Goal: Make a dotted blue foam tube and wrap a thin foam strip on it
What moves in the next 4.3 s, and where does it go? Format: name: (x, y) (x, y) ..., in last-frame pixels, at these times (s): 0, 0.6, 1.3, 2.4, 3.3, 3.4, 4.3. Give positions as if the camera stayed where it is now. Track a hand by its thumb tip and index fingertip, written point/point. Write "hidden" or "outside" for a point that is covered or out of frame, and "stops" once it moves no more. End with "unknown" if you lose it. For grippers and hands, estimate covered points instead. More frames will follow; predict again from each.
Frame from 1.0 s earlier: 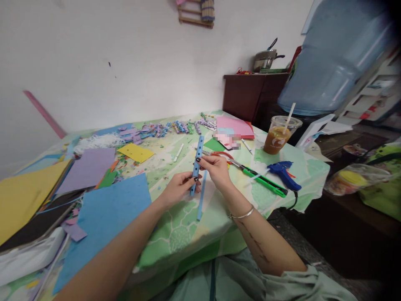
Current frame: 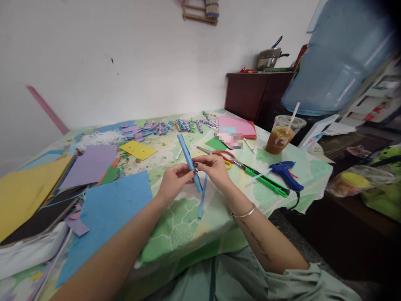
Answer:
dotted blue foam tube: (190, 163) (185, 162) (175, 157) (171, 158) (177, 155) stops
left hand: (199, 172)/(197, 169) (196, 167)/(195, 168) (184, 159)/(181, 160) (178, 157)/(170, 156) (184, 163)/(180, 160) (184, 163)/(180, 161) (182, 161)/(180, 157)
right hand: (194, 164)/(192, 161) (194, 166)/(190, 166) (190, 169)/(185, 166) (185, 180)/(182, 178) stops

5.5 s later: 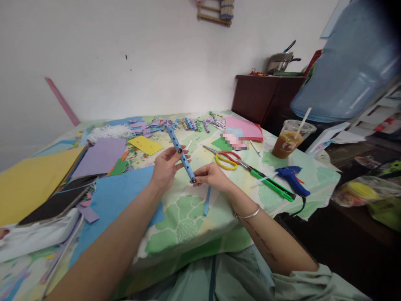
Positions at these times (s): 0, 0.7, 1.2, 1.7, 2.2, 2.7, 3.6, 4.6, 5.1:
dotted blue foam tube: (182, 156) (178, 157) (178, 161) (176, 163) (175, 162) (189, 149) (183, 150) (190, 146) (179, 145)
left hand: (185, 150)/(184, 148) (180, 147)/(180, 146) (178, 147)/(176, 148) (168, 141)/(171, 142) (160, 139)/(171, 142) (184, 151)/(185, 150) (190, 158)/(189, 157) (196, 162)/(192, 158) (190, 158)/(187, 155)
right hand: (191, 182)/(189, 180) (191, 185)/(189, 182) (191, 187)/(188, 184) (192, 188)/(188, 185) (191, 189)/(187, 186) (191, 177)/(190, 176) (191, 181)/(188, 178) (195, 177)/(196, 176) (195, 170)/(192, 171)

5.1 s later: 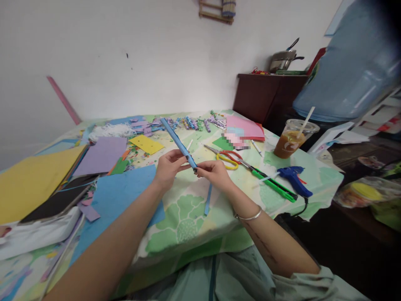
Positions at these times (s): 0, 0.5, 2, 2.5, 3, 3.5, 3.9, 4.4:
dotted blue foam tube: (180, 145) (176, 147) (165, 157) (161, 154) (167, 160) (160, 157) (152, 154) (148, 151)
scissors with red and yellow handles: (226, 157) (226, 157) (226, 157) (223, 156) (223, 157) (209, 148) (203, 156) (200, 164)
left hand: (191, 157)/(188, 154) (191, 158)/(188, 154) (180, 161)/(177, 159) (178, 158)/(176, 159) (183, 161)/(179, 162) (176, 159)/(174, 159) (170, 155)/(168, 155) (168, 153)/(164, 152)
right hand: (195, 170)/(193, 171) (196, 168)/(193, 170) (207, 160)/(201, 157) (224, 162)/(225, 157) (224, 159)/(224, 152) (206, 150)/(209, 140) (194, 165)/(191, 153) (194, 174)/(193, 159)

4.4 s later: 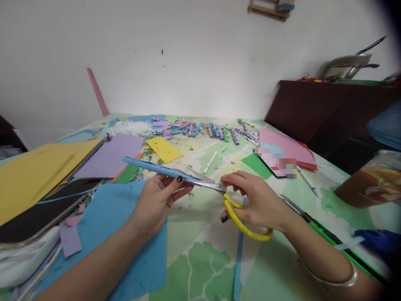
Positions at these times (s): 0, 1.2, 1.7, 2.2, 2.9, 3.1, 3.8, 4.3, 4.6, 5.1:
dotted blue foam tube: (162, 170) (163, 168) (167, 170) (172, 174) (173, 174) (176, 177) (176, 177) (175, 178) (175, 178) (179, 181)
scissors with red and yellow handles: (227, 195) (227, 196) (224, 197) (223, 199) (221, 197) (219, 201) (218, 201) stops
left hand: (189, 177)/(182, 172) (186, 176)/(180, 173) (189, 179)/(185, 177) (194, 183)/(190, 180) (195, 186)/(193, 181) (199, 191)/(196, 184) (200, 192)/(198, 186) (201, 191)/(198, 187) (201, 193)/(199, 187) (204, 197)/(203, 192)
right hand: (221, 215)/(221, 187) (221, 217)/(224, 200) (218, 219)/(219, 199) (217, 221)/(215, 196) (213, 222)/(215, 195) (213, 224)/(214, 198) (211, 223)/(212, 197) (214, 221)/(212, 202) stops

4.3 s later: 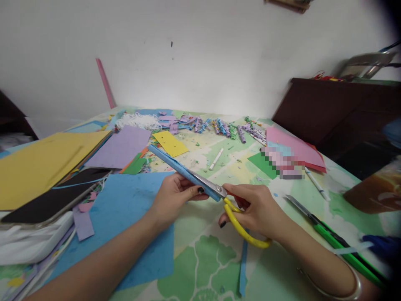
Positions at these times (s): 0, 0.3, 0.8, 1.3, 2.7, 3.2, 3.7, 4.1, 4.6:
dotted blue foam tube: (185, 171) (185, 172) (189, 175) (189, 173) (190, 172) (181, 178) (173, 158) (169, 159) (168, 160)
scissors with red and yellow handles: (226, 197) (225, 197) (224, 200) (230, 194) (226, 195) (231, 191) (232, 194) (234, 191) (232, 191)
left hand: (210, 186)/(207, 182) (211, 188)/(208, 183) (214, 192)/(212, 187) (207, 181)/(201, 175) (199, 189)/(209, 173) (186, 167)/(190, 164) (181, 161)/(179, 152) (175, 161)/(170, 157) (176, 161)/(170, 158)
right hand: (221, 216)/(220, 198) (220, 216)/(220, 195) (218, 215)/(220, 197) (220, 209)/(223, 191) (219, 211)/(221, 190) (226, 209)/(226, 183) (225, 217)/(229, 191) (228, 209)/(231, 186) (228, 207)/(230, 185)

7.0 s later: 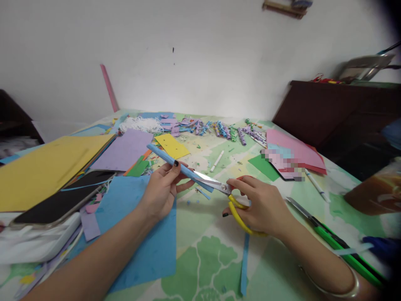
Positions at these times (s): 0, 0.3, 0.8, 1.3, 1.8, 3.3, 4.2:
dotted blue foam tube: (180, 167) (180, 169) (183, 172) (181, 171) (178, 170) (189, 172) (194, 183)
scissors with red and yellow handles: (229, 194) (228, 196) (227, 198) (227, 198) (226, 198) (242, 182) (244, 184)
left hand: (185, 162)/(185, 165) (186, 163)/(185, 167) (188, 165)/(186, 169) (186, 165)/(184, 168) (190, 166)/(186, 171) (197, 171)/(197, 167) (201, 186)/(198, 174)
right hand: (224, 208)/(227, 187) (224, 211)/(226, 188) (222, 211)/(225, 190) (223, 211)/(226, 191) (220, 212)/(224, 189) (235, 189)/(240, 180) (247, 190)/(244, 176)

